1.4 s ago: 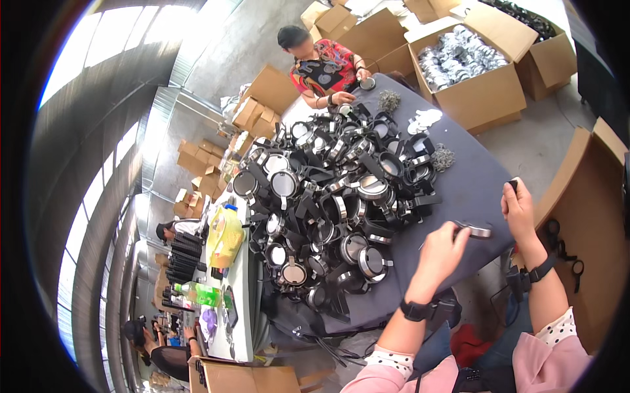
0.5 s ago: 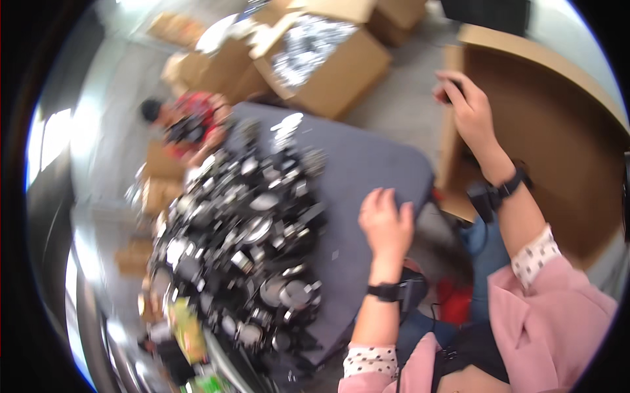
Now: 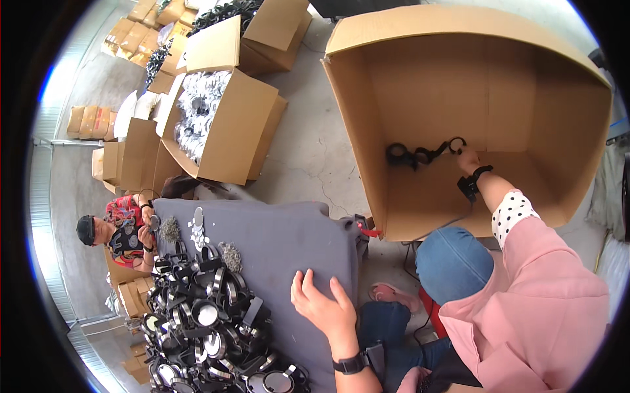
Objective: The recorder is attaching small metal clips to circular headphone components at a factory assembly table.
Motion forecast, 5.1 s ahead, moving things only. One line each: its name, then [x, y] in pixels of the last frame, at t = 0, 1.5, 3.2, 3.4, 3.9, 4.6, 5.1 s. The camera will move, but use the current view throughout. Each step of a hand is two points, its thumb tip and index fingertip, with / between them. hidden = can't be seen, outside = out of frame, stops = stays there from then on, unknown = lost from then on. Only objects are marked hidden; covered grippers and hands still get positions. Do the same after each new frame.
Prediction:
steel-banded ring with black handle: [423, 155] [356, 170] [342, 168] [343, 164] [322, 196] [315, 227] [318, 217]
small black hand tool: hidden [233, 212] [201, 218] [228, 208] [266, 239] [292, 307] [296, 247]
left hand: [331, 281]/[307, 273] [325, 310]/[280, 321] [307, 310]/[283, 313] [308, 309]/[283, 310] [299, 301]/[266, 298] [308, 316]/[265, 312] [303, 313]/[270, 308]
right hand: [456, 152]/[458, 150] [233, 231]/[238, 221] [204, 232]/[208, 227] [230, 224]/[230, 216] [265, 252]/[263, 249] [285, 319]/[277, 315] [293, 257]/[290, 253]

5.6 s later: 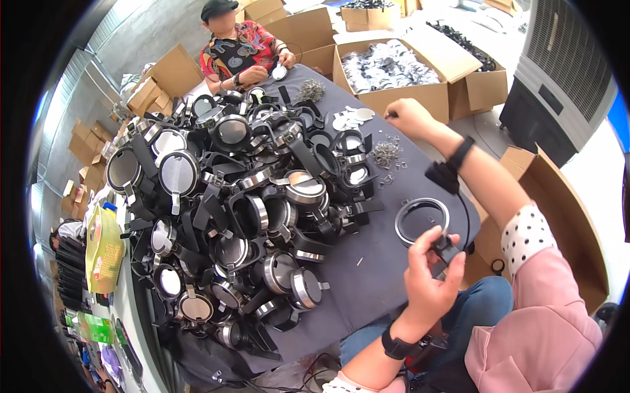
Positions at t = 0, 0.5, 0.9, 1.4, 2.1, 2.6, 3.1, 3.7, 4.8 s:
steel-banded ring with black handle: [422, 222] [417, 228] [427, 226] [416, 216] [419, 221] [425, 223] [422, 224] [428, 222] [371, 222]
round steel lid with tab: hidden hidden hidden [386, 88] [431, 213] [429, 217] [423, 221] [429, 220] [366, 217]
small black hand tool: [393, 115] [391, 106] [389, 98] [387, 88] [473, 244] [475, 247] [471, 252] [471, 265] [434, 211]
left hand: [453, 256]/[430, 229] [454, 262]/[428, 237] [461, 261]/[437, 235] [450, 245]/[421, 220] [455, 248]/[421, 212] [457, 253]/[429, 215] [457, 251]/[436, 219] [461, 256]/[441, 222] [402, 235]/[370, 219]
right hand: [385, 123]/[385, 120] [353, 121]/[354, 113] [359, 122]/[369, 123] [369, 100]/[375, 94] [451, 239]/[454, 233] [455, 243]/[459, 237] [458, 249]/[457, 244] [461, 256]/[463, 252] [432, 216]/[429, 207]

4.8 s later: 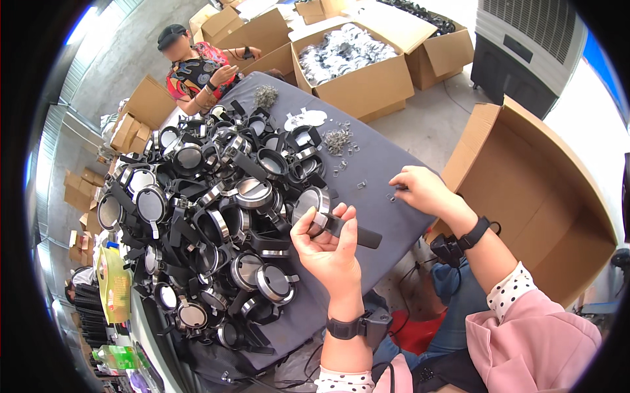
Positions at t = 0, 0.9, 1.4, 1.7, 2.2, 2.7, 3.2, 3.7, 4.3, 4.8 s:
steel-banded ring with black handle: [314, 211] [375, 211] [385, 213] [378, 213] [399, 215] [333, 217] [381, 211] [370, 211] [377, 216] [385, 221]
round steel lid with tab: [308, 207] [372, 203] [385, 206] [377, 207] [403, 212] [331, 213] [380, 202] [369, 207] [376, 209] [386, 212]
small black hand tool: [401, 187] [409, 215] [423, 205] [433, 192] [329, 248] [378, 189] [416, 209] [417, 211] [415, 217] [417, 207]
left hand: [347, 219]/[314, 209] [408, 230]/[377, 201] [395, 227]/[392, 208] [396, 230]/[391, 210] [424, 244]/[423, 225] [359, 233]/[345, 215] [370, 227]/[372, 209] [382, 226]/[378, 210] [366, 231]/[370, 213] [375, 234]/[382, 213]
right hand: [399, 192]/[394, 183] [395, 217]/[393, 210] [404, 220]/[414, 207] [409, 211]/[419, 194] [338, 246]/[328, 242] [371, 204]/[363, 199] [396, 221]/[392, 216] [400, 220]/[399, 215] [397, 230]/[395, 222] [397, 226]/[406, 211]

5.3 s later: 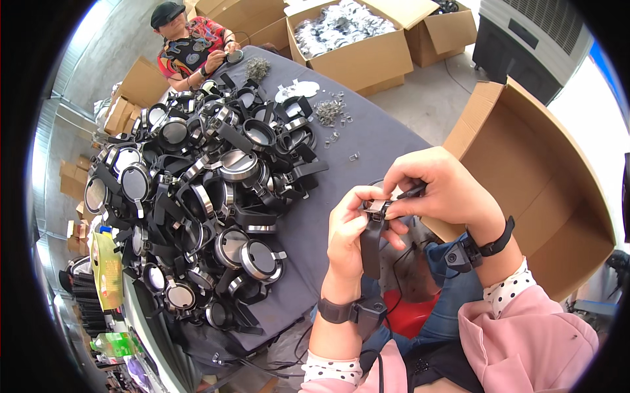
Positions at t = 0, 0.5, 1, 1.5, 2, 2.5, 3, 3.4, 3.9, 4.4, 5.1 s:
steel-banded ring with black handle: [381, 201] [396, 201] [393, 205] [397, 205] [396, 207] [392, 204] [211, 139] [171, 130] hidden hidden hidden
round steel lid with tab: [381, 192] [389, 197] [395, 202] [396, 200] [395, 201] [313, 169] [214, 135] hidden hidden hidden hidden
small black hand tool: [413, 192] [415, 187] [407, 200] hidden hidden hidden [419, 218] hidden hidden hidden hidden
left hand: [363, 214]/[382, 192] [400, 214]/[383, 193] [388, 217]/[370, 211] [402, 220]/[385, 223] [403, 219]/[389, 225] [399, 215]/[386, 216] [201, 153]/[210, 175] [179, 148]/[168, 125] [183, 136]/[173, 117] [209, 101]/[201, 95] [162, 123]/[147, 123]
right hand: [392, 210]/[393, 192] [407, 202]/[390, 191] [404, 209]/[404, 201] [410, 216]/[418, 208] [409, 217]/[416, 205] [406, 212]/[408, 200] [416, 225]/[419, 224] [407, 232]/[415, 226] [401, 239]/[409, 232] [405, 241]/[413, 234] [397, 247]/[405, 240]

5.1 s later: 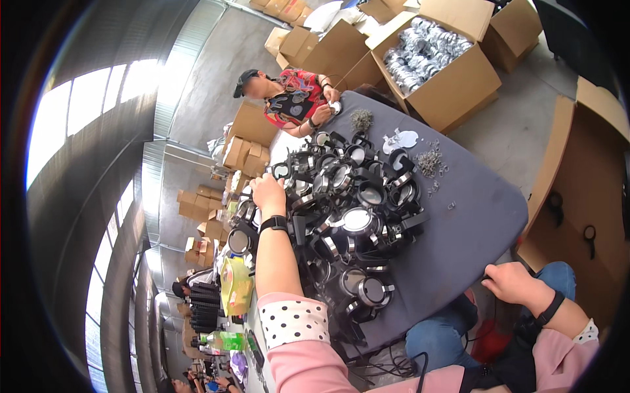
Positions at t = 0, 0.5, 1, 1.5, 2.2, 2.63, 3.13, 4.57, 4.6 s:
stack of steel-banded handled rings: [555, 203] [555, 203] [555, 203] [555, 203] [579, 217] [593, 240] [594, 211] [458, 231] [458, 231]
left hand: [288, 183]/[274, 183] [297, 185]/[287, 188] [480, 260]/[476, 227] [478, 264]/[474, 230] [476, 274]/[474, 239] [484, 270]/[479, 236] [493, 259]/[487, 227] [459, 275]/[445, 255] [458, 274]/[444, 255]
right hand: [485, 286]/[493, 279] [485, 285]/[493, 278] [500, 264]/[500, 255] [567, 234]/[566, 238] [573, 237]/[573, 239] [584, 265]/[584, 267] [596, 232]/[595, 236] [514, 182]/[511, 184] [518, 181]/[514, 185]

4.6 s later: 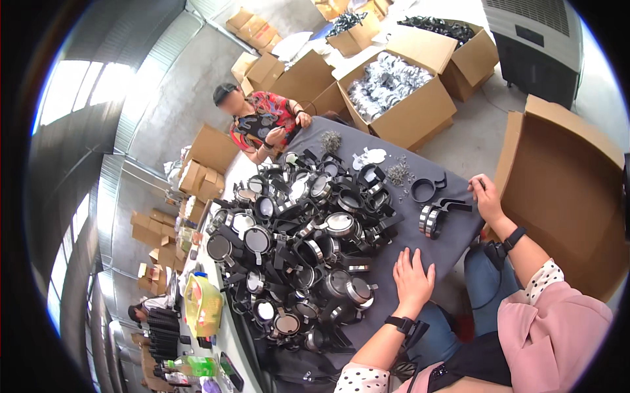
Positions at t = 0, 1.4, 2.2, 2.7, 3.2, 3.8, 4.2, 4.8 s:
large open cardboard box: [561, 192] [598, 165] hidden [560, 172] [568, 177] stops
left hand: [432, 266]/[417, 250] [419, 261]/[406, 246] [422, 264]/[407, 249] [426, 262]/[412, 247] [425, 259]/[412, 245] [427, 257]/[413, 243] [424, 258]/[410, 242] [309, 181]/[306, 182]
right hand: [476, 179]/[473, 183] [623, 215]/[625, 208] unknown

